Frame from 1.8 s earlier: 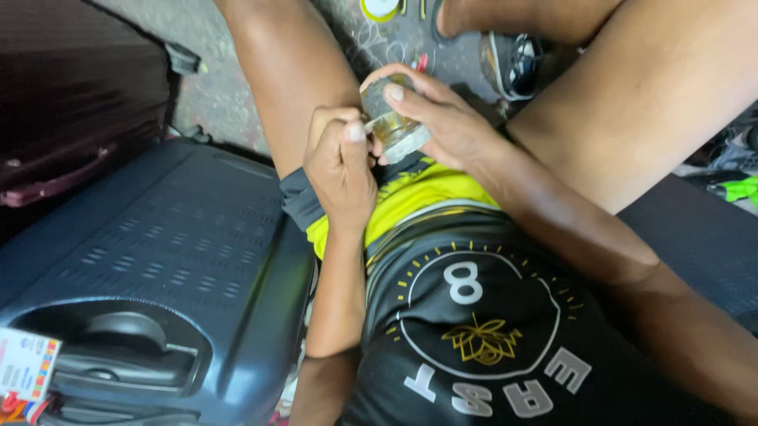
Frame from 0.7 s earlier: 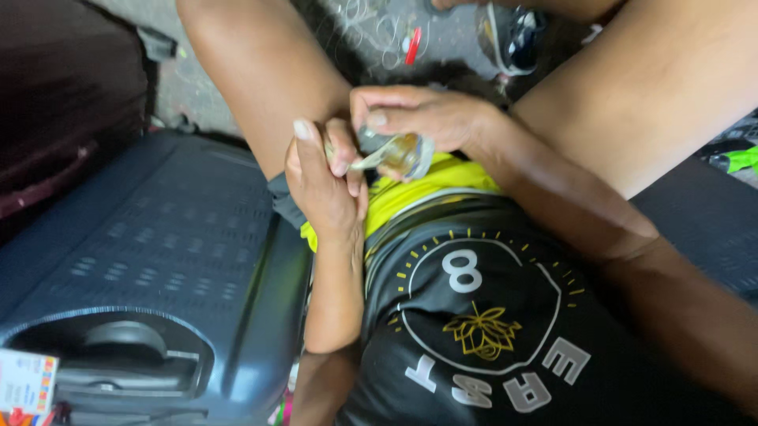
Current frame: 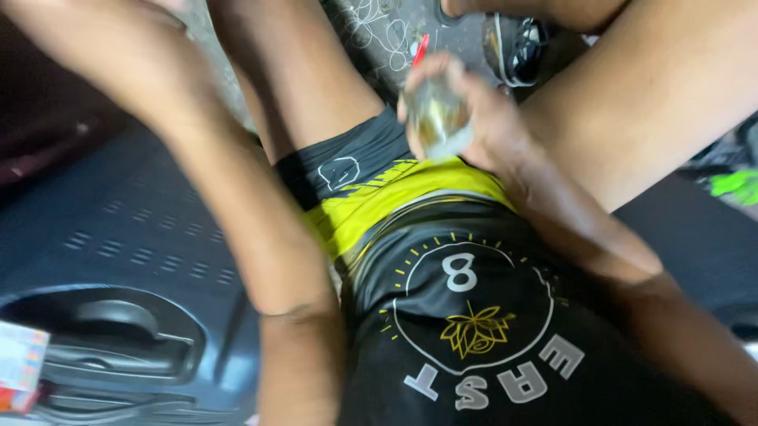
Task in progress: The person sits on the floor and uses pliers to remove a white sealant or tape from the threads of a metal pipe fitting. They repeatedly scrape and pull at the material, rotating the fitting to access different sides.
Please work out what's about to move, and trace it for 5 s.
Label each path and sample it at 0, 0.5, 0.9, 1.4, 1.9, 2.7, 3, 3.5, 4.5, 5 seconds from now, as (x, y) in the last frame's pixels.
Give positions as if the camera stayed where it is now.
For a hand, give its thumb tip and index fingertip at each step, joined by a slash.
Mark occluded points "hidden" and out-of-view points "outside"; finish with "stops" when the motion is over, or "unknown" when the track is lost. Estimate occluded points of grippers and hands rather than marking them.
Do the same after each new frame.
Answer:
small tape-wrapped jar with white lid: (437, 116) (444, 55) (431, 70) (419, 61) (420, 57) (409, 79) (418, 85) (358, 24) (268, 19) (268, 7)
right hand: (448, 76)/(413, 90) (483, 22)/(459, 17) (464, 31)/(436, 42) (458, 34)/(413, 63) (452, 38)/(420, 43) (443, 51)/(401, 51) (448, 46)/(410, 55) (468, 0)/(408, 27) outside outside

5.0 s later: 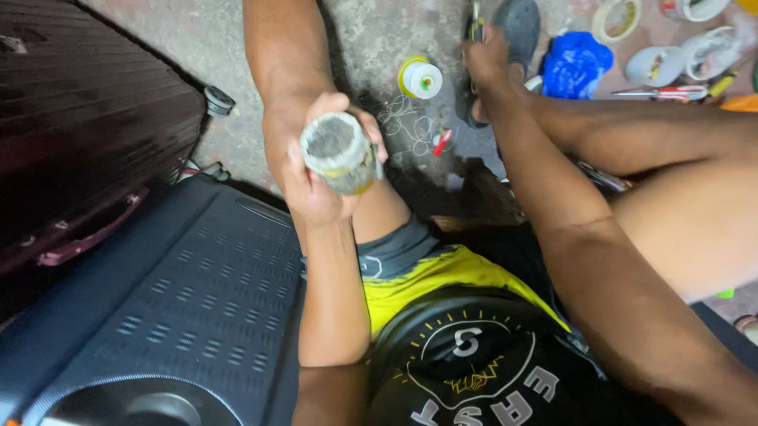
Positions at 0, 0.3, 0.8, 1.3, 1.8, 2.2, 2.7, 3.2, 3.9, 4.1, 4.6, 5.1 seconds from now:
small tape-wrapped jar with white lid: (341, 154) (321, 130) (339, 92) (361, 81) (365, 77) (368, 32) outside (353, 3) (427, 125) (438, 141) (461, 109) hidden
pliers with black and yellow handles: (476, 26) (468, 72) (439, 238) (419, 195) (429, 164) (427, 131) (455, 161) (453, 232) (464, 224) (471, 227) (476, 200) (447, 290)
left hand: (285, 138)/(341, 105) (259, 116)/(312, 66) (275, 70)/(344, 31) (303, 44)/(377, 30) (346, 72)/(381, 26) (372, 2)/outside outside outside (397, 130)/(471, 74) (428, 146)/(482, 107) (450, 82)/(483, 73) unknown

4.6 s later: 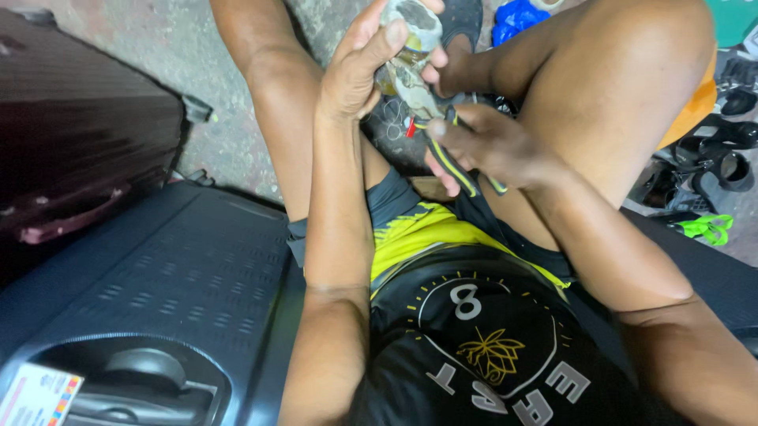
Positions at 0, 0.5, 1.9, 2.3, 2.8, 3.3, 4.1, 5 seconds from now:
small tape-wrapped jar with white lid: (405, 41) hidden (394, 57) (387, 36) (425, 47) (414, 68) (410, 75) (354, 53)
pliers with black and yellow handles: (429, 115) (422, 220) (453, 137) (459, 131) (458, 146) (455, 146) (461, 145) (464, 168)
right hand: (431, 127)/(436, 160) (418, 242)/(427, 249) (440, 149)/(448, 149) (448, 143)/(450, 147) (456, 156)/(436, 164) (460, 172)/(438, 175) (454, 151)/(453, 158) (461, 194)/(449, 203)

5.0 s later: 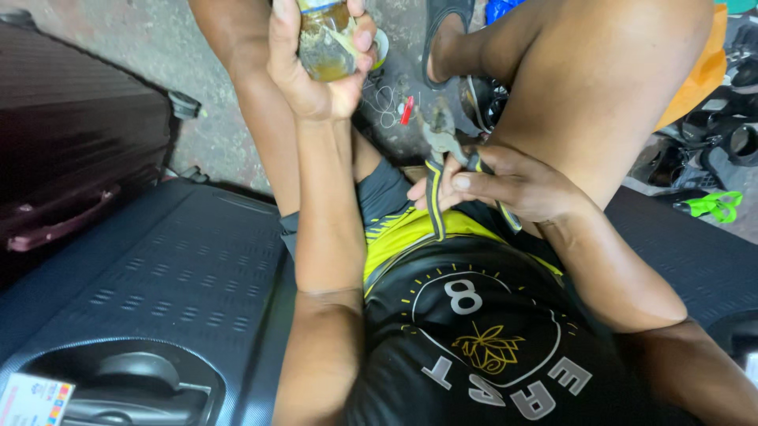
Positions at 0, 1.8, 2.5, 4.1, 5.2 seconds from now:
small tape-wrapped jar with white lid: (328, 38) (256, 28) (362, 81) outside (385, 115)
pliers with black and yellow handles: (450, 154) (424, 182) (420, 152) (470, 175) (439, 154)
left hand: (285, 4)/(341, 4) outside (324, 62)/(406, 53) outside (387, 110)/(418, 84)
right hand: (447, 181)/(436, 190) (413, 195)/(423, 198) (436, 167)/(426, 198) (455, 185)/(449, 208) (447, 166)/(426, 184)

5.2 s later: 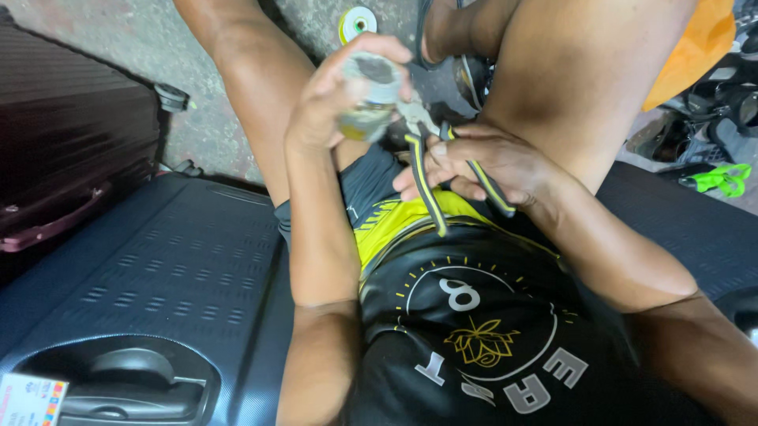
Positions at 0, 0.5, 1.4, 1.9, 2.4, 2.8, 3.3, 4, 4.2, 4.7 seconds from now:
small tape-wrapped jar with white lid: (368, 95) (299, 59) (366, 79) (367, 48) outside (358, 61) (381, 77) (238, 20) (278, 38) (297, 23)
pliers with black and yellow handles: (429, 135) (412, 150) (428, 144) (427, 138) (434, 190) (423, 148) (426, 152) (446, 178) (449, 99) outside
left hand: (368, 88)/(403, 60) (257, 41)/(315, 7) (357, 63)/(383, 30) (364, 27)/(364, 16) outside (288, 21)/(378, 10) (381, 80)/(410, 41) outside (217, 25)/outside (252, 29)/(269, 4)
right hand: (436, 147)/(416, 167) (425, 176)/(418, 188) (423, 152)/(436, 184) (424, 149)/(434, 172) (429, 206)/(439, 225) (435, 181)/(432, 192) (427, 164)/(436, 191) (438, 187)/(440, 211) (452, 119)/(438, 121) outside

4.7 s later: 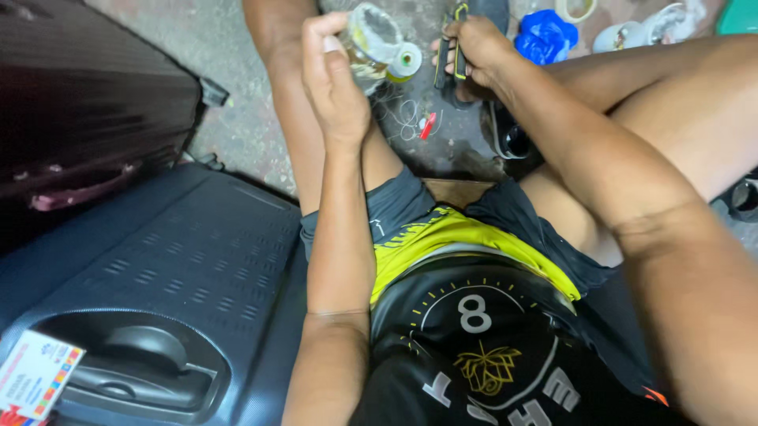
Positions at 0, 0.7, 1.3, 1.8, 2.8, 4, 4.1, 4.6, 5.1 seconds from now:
small tape-wrapped jar with white lid: (368, 47) (444, 54) (413, 64) (393, 88) (385, 119) (424, 122) (420, 123) (387, 123) (366, 102)
pliers with black and yellow handles: (454, 41) hidden hidden (452, 59) stops
left hand: (328, 45)/(346, 27) (403, 56)/(384, 28) (393, 95)/(387, 90) (380, 110)/(371, 112) (375, 139)/(372, 141) (398, 93)/(398, 112) (395, 89)/(392, 107) (276, 87)/(318, 96) (373, 103)/(351, 95)
right hand: (438, 20)/(431, 29) (463, 38)/(466, 17) (408, 74)/(420, 40) (400, 90)/(412, 65) (377, 109)/(388, 98) (401, 53)/(392, 82) (396, 55)/(391, 84) (366, 64)/(365, 94) (356, 51)/(337, 58)

